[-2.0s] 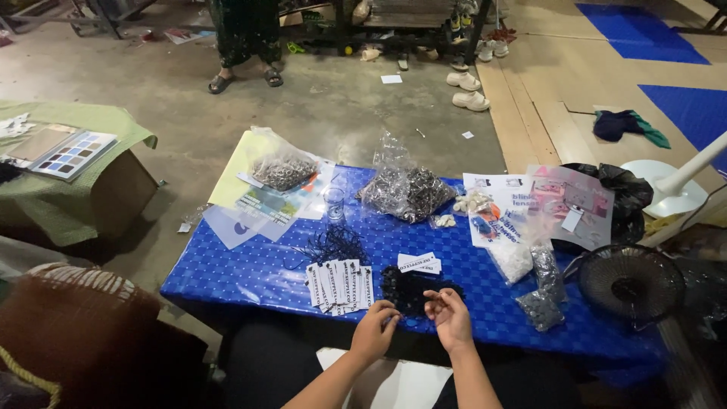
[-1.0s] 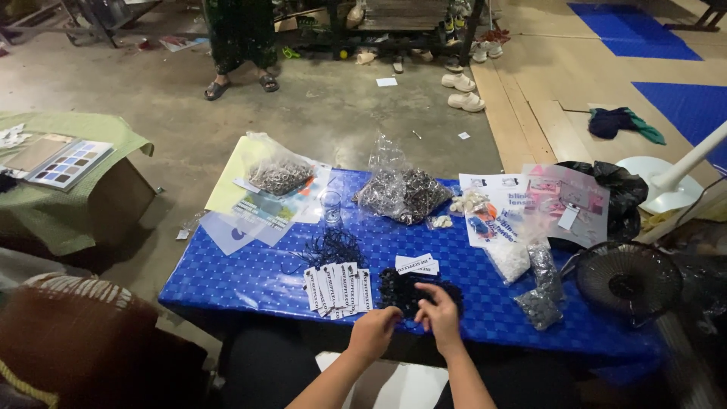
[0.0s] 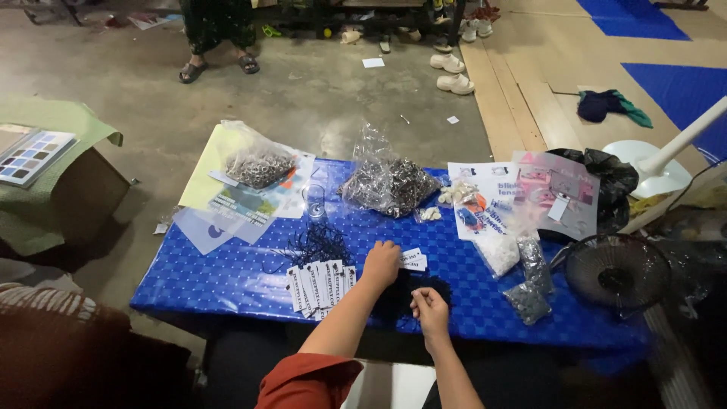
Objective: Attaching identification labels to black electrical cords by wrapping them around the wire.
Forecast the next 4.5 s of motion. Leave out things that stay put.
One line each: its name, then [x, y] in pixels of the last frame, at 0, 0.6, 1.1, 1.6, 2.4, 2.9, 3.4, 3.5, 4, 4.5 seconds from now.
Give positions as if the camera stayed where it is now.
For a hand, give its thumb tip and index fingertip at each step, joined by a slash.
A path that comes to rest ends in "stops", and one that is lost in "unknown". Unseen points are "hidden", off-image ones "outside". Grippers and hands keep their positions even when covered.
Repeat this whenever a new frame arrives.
white printed label: [409, 254] [409, 256] [386, 317] [385, 328] [384, 325] [379, 323] [373, 323] [374, 320] stops
thin black cord: [416, 297] [416, 298] [398, 308] [394, 314] [389, 316] [385, 316] [383, 317] [383, 316] [389, 314] [397, 312]
left hand: [395, 259]/[396, 256] [400, 257]/[402, 256] [384, 328]/[389, 307] [388, 340]/[391, 313] [386, 324]/[389, 312] [382, 322]/[384, 315] [381, 321]/[381, 320] [381, 321]/[382, 316] [383, 318]/[381, 319] [376, 313]/[376, 316]
right hand: [415, 292]/[411, 295] [416, 292]/[410, 294] [398, 305]/[396, 313] [395, 313]/[396, 323] [392, 315]/[397, 325] [385, 315]/[382, 317] [382, 314]/[387, 317] [383, 313]/[387, 316] [395, 306]/[393, 310] [425, 293]/[427, 291]

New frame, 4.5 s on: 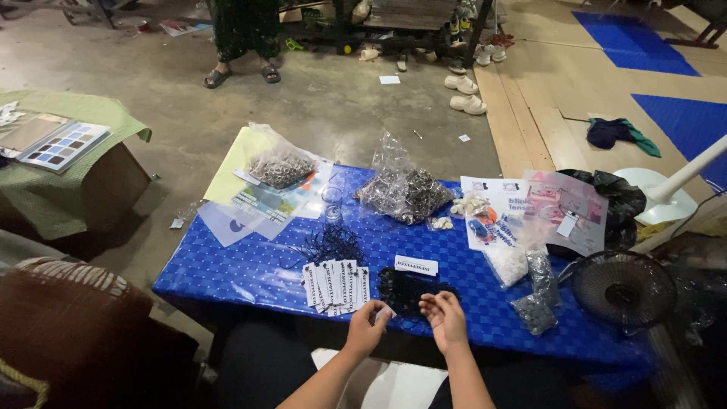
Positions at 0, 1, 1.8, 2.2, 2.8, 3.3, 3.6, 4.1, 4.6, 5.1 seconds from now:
white printed label: [384, 314] [397, 334] [388, 294] [357, 225] [350, 286] hidden hidden hidden hidden hidden
thin black cord: [409, 312] [425, 321] [415, 287] [352, 202] [344, 251] hidden hidden hidden hidden hidden
left hand: [389, 311]/[389, 314] [406, 325]/[402, 327] [388, 282]/[396, 271] [353, 213]/[355, 197] [351, 266]/[357, 256] [361, 269]/[372, 261] [392, 301]/[394, 292] [388, 298]/[392, 295] [391, 291]/[393, 292] [405, 298]/[405, 295]
right hand: [437, 296]/[439, 294] [462, 297]/[464, 295] [450, 296]/[452, 295] [450, 296]/[452, 295] [446, 297]/[448, 293] [443, 297]/[444, 293] [434, 297]/[431, 295] [413, 307]/[408, 302] [405, 315]/[401, 306] [409, 300]/[402, 289]

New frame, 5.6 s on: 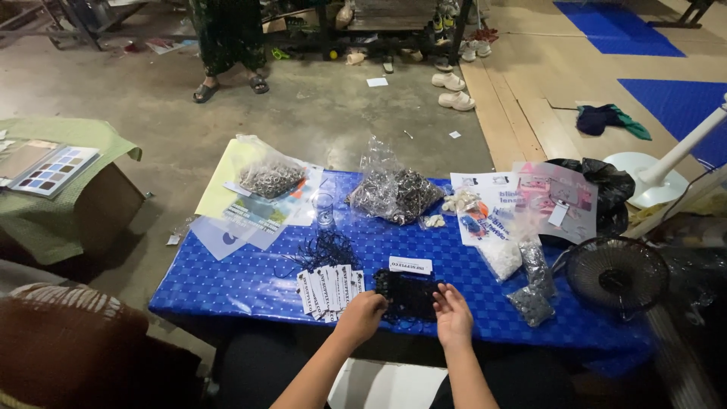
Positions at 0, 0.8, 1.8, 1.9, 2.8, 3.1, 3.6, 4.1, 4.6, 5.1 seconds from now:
white printed label: [410, 265] [410, 265] [412, 265] [412, 265] [394, 295] [376, 312] [386, 324] [387, 325] [382, 320] [380, 321]
thin black cord: [411, 301] [445, 300] [439, 298] [439, 298] [429, 299] [408, 302] [393, 310] [393, 311] stops
left hand: [380, 307]/[383, 309] [396, 265]/[401, 258] [390, 265]/[401, 261] [390, 265]/[402, 261] [398, 307]/[397, 302] [379, 325]/[383, 300] [383, 322]/[391, 309] [386, 328]/[393, 306] [384, 325]/[388, 302] [388, 317]/[388, 322]
right hand: [446, 292]/[448, 284] [449, 292]/[456, 289] [442, 293]/[447, 287] [442, 293]/[448, 288] [426, 294]/[425, 297] [405, 299]/[404, 305] [392, 312]/[394, 319] [393, 313]/[396, 320] [391, 314]/[387, 315] [390, 311]/[392, 314]

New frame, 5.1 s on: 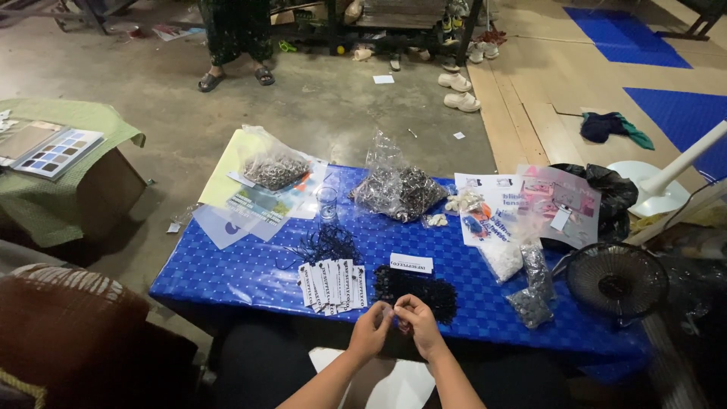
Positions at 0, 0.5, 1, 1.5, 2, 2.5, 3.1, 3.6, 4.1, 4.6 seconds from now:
white printed label: [385, 316] [386, 314] [385, 312] [388, 315] [410, 352] [406, 356] [365, 248] [357, 285] hidden hidden
thin black cord: [394, 311] [406, 311] [416, 310] [419, 311] [436, 322] [435, 321] [360, 227] [349, 255] hidden hidden
left hand: [393, 313]/[392, 318] [393, 313]/[393, 318] [391, 311]/[391, 316] [392, 311]/[393, 317] [417, 338]/[421, 341] [416, 339]/[424, 335] [361, 236]/[366, 223] [349, 273]/[359, 263] [379, 287]/[378, 283] [386, 293]/[386, 295]
right hand: [394, 307]/[397, 310] [418, 296]/[419, 295] [450, 292]/[452, 290] [458, 292]/[459, 290] [459, 292]/[460, 292] [458, 293]/[460, 292] [456, 294]/[459, 293] [453, 294]/[455, 291] [449, 293]/[451, 291] [428, 292]/[427, 292]

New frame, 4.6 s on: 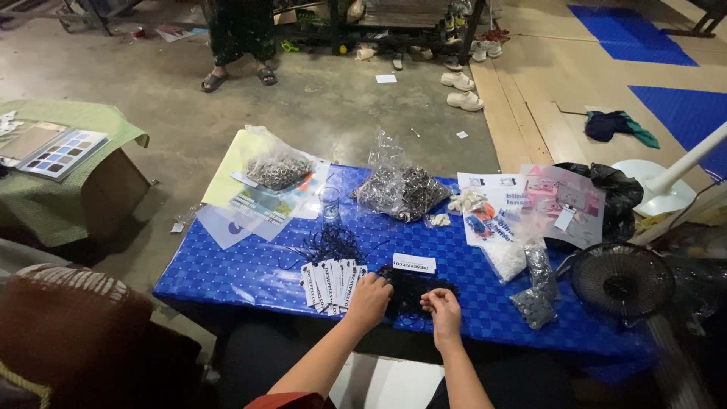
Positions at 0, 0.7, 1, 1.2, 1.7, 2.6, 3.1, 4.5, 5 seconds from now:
white printed label: [415, 262] [415, 262] [415, 262] [415, 262] [415, 262] [415, 259] [417, 260] [376, 335] [383, 345]
thin black cord: hidden [396, 295] [403, 298] [410, 298] [446, 295] [439, 296] [437, 296] [406, 320] [389, 326]
left hand: [389, 294]/[389, 296] [391, 301]/[390, 304] [377, 302]/[378, 300] [377, 306]/[378, 306] [387, 261]/[393, 262] [395, 262]/[401, 262] [404, 269]/[412, 259] [373, 320]/[376, 317] [385, 327]/[387, 327]
right hand: [431, 294]/[430, 293] [402, 297]/[397, 286] [432, 289]/[431, 280] [446, 287]/[447, 279] [455, 287]/[459, 285] [447, 288]/[451, 286] [445, 289]/[449, 286] [406, 322]/[404, 320] [391, 328]/[386, 327]

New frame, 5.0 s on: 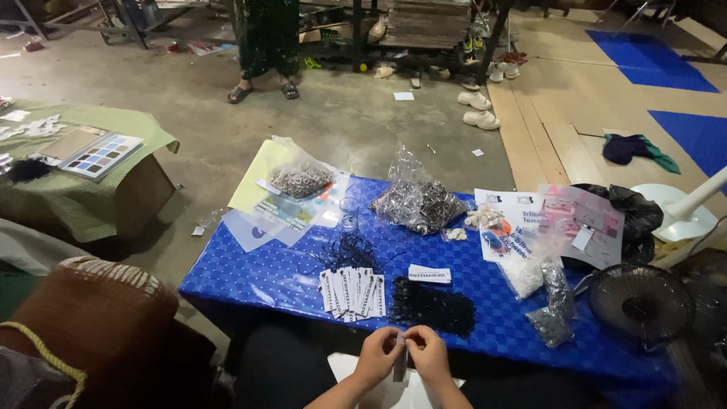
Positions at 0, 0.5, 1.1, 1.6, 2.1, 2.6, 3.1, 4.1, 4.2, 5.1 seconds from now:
white printed label: [400, 357] [405, 358] [402, 345] [399, 342] [393, 339] [396, 342] [404, 346] [410, 369] [399, 340] [370, 293]
thin black cord: [406, 337] [411, 335] [408, 333] [405, 336] [408, 336] [417, 336] [437, 337] [439, 336] [426, 318] [361, 261]
left hand: [403, 339]/[404, 339] [406, 347]/[413, 336] [400, 343]/[411, 325] [402, 342]/[407, 330] [396, 333]/[401, 335] [402, 334]/[399, 344] [405, 340]/[407, 341] [408, 362]/[425, 341] [396, 334]/[403, 310] [365, 282]/[371, 268]
right hand: [408, 340]/[403, 339] [415, 337]/[410, 339] [407, 334]/[407, 333] [404, 337]/[409, 338] [414, 331]/[417, 331] [434, 322]/[437, 321] [478, 321]/[480, 320] [463, 320]/[468, 318] [459, 321]/[464, 317] [450, 322]/[448, 318]

